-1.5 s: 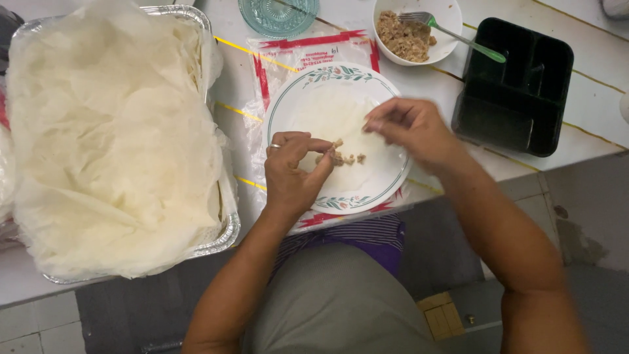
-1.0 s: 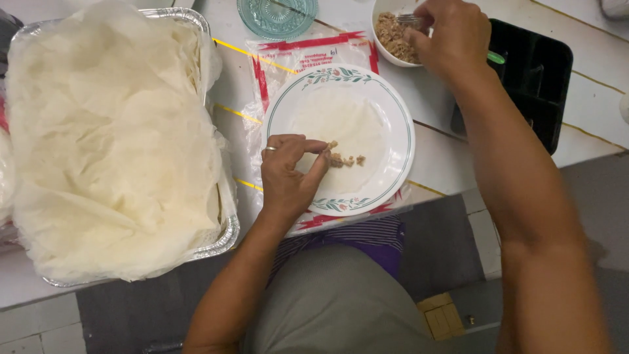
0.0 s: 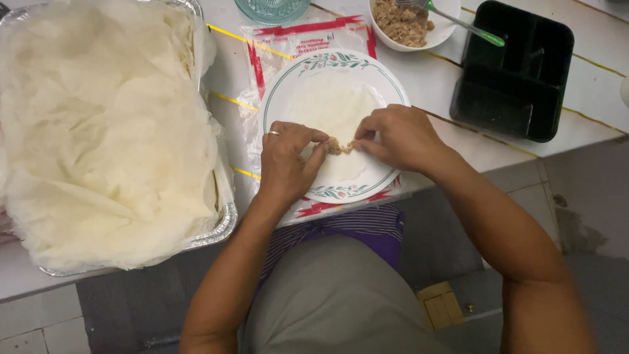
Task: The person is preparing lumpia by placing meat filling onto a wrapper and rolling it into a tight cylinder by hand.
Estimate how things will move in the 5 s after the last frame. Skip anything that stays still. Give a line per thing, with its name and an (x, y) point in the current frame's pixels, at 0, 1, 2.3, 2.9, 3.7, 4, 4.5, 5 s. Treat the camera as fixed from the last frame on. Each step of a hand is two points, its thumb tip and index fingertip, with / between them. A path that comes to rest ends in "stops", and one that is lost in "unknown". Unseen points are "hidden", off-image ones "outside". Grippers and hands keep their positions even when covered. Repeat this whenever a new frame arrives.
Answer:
left hand: (322, 144)/(326, 138) (333, 149)/(337, 143) (318, 160)/(319, 143) (318, 154)/(320, 142) (321, 157)/(322, 141) (326, 156)/(326, 146) (325, 153)/(327, 148) (332, 156)/(334, 148)
right hand: (362, 145)/(360, 139) (350, 156)/(346, 139) (336, 151)/(336, 140) (336, 150)/(332, 140) (344, 149)/(339, 133) (341, 152)/(339, 147) (339, 149)/(337, 145) (347, 153)/(344, 143)

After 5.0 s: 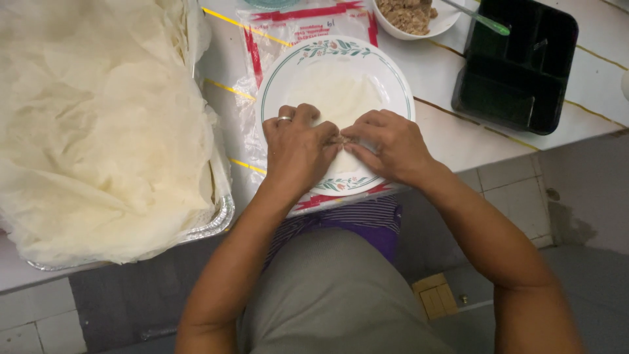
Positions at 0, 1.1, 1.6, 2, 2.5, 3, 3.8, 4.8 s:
portion of ground meat filling: (340, 141) (343, 138) (341, 140) (342, 140) (331, 142) (325, 142) stops
left hand: (332, 147)/(334, 138) (331, 145)/(334, 138) (331, 143)/(335, 137) (331, 148)/(334, 135) (326, 148)/(328, 137) (323, 146)/(326, 139) (316, 144)/(314, 139) (309, 153)/(310, 141)
right hand: (348, 143)/(345, 133) (355, 139)/(352, 133) (349, 142)/(348, 133) (353, 144)/(350, 127) (338, 142)/(334, 136) (334, 142)/(331, 140) (332, 144)/(332, 139) (331, 145)/(327, 137)

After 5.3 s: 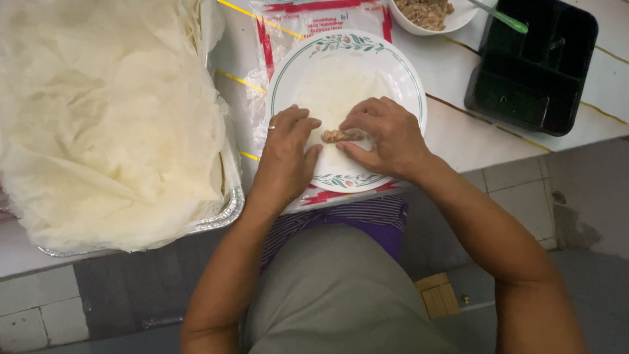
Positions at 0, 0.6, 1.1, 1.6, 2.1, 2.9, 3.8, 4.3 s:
left hand: (316, 146)/(319, 124) (315, 145)/(318, 134) (319, 144)/(323, 139) (322, 145)/(320, 132) (322, 146)/(320, 133) (325, 142)/(328, 129) (323, 147)/(322, 125) (320, 152)/(314, 132)
right hand: (342, 142)/(344, 127) (329, 139)/(329, 132) (337, 140)/(337, 134) (332, 140)/(331, 132) (342, 142)/(342, 126) (337, 144)/(339, 128) (335, 139)/(333, 131) (328, 141)/(328, 131)

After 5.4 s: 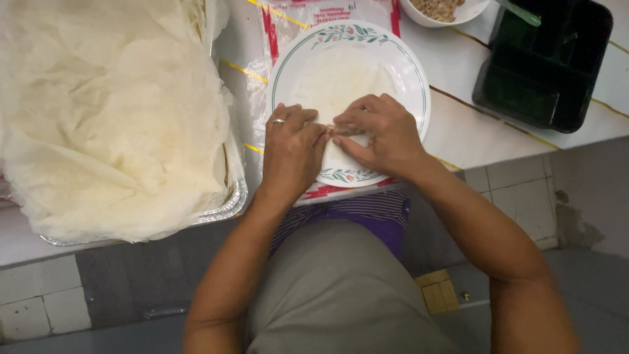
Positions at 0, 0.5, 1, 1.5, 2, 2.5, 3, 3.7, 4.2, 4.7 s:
portion of ground meat filling: (334, 129) (341, 129) (342, 130) (350, 130) (348, 131) (350, 132) (352, 131) (352, 131) (351, 131) (347, 131)
left hand: (326, 133)/(324, 128) (330, 137)/(329, 127) (332, 133)/(334, 126) (343, 137)/(344, 128) (341, 134)/(344, 129) (342, 135)/(344, 128) (344, 135)/(344, 127) (343, 136)/(344, 126) (344, 139)/(344, 125) (336, 137)/(340, 127)
right hand: (337, 136)/(338, 122) (353, 134)/(351, 125) (350, 132)/(347, 125) (359, 132)/(355, 126) (354, 131)/(352, 128) (363, 134)/(357, 126) (361, 133)/(361, 126) (364, 134)/(363, 123) (359, 137)/(355, 127) (355, 137)/(350, 127)

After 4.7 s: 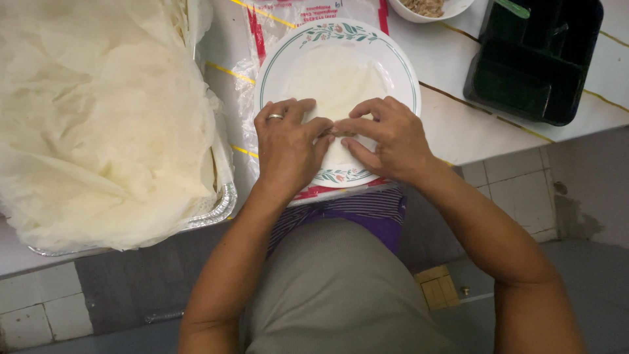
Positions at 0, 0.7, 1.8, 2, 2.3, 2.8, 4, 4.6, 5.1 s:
right hand: (345, 136)/(338, 127) (349, 136)/(348, 125) (353, 134)/(350, 123) (347, 135)/(343, 127) (344, 136)/(338, 133) (352, 138)/(345, 134) (369, 143)/(363, 122) (354, 137)/(350, 125) (359, 136)/(356, 116)

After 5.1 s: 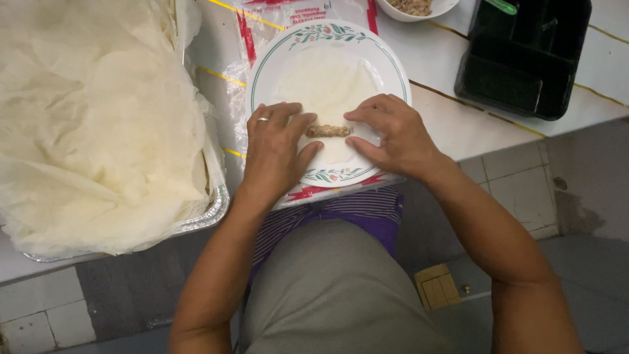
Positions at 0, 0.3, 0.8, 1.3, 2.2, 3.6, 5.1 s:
portion of ground meat filling: (329, 131) (328, 130) (328, 130) (323, 130) (316, 130) (326, 131) (329, 130)
left hand: (315, 143)/(314, 119) (313, 145)/(312, 120) (308, 142)/(304, 121) (304, 144)/(302, 133) (301, 144)/(301, 130) (314, 163)/(301, 135) (314, 148)/(312, 148)
right hand: (350, 135)/(347, 116) (359, 136)/(353, 116) (339, 138)/(335, 119) (321, 137)/(322, 121) (313, 134)/(317, 122) (348, 154)/(344, 135) (362, 148)/(352, 131)

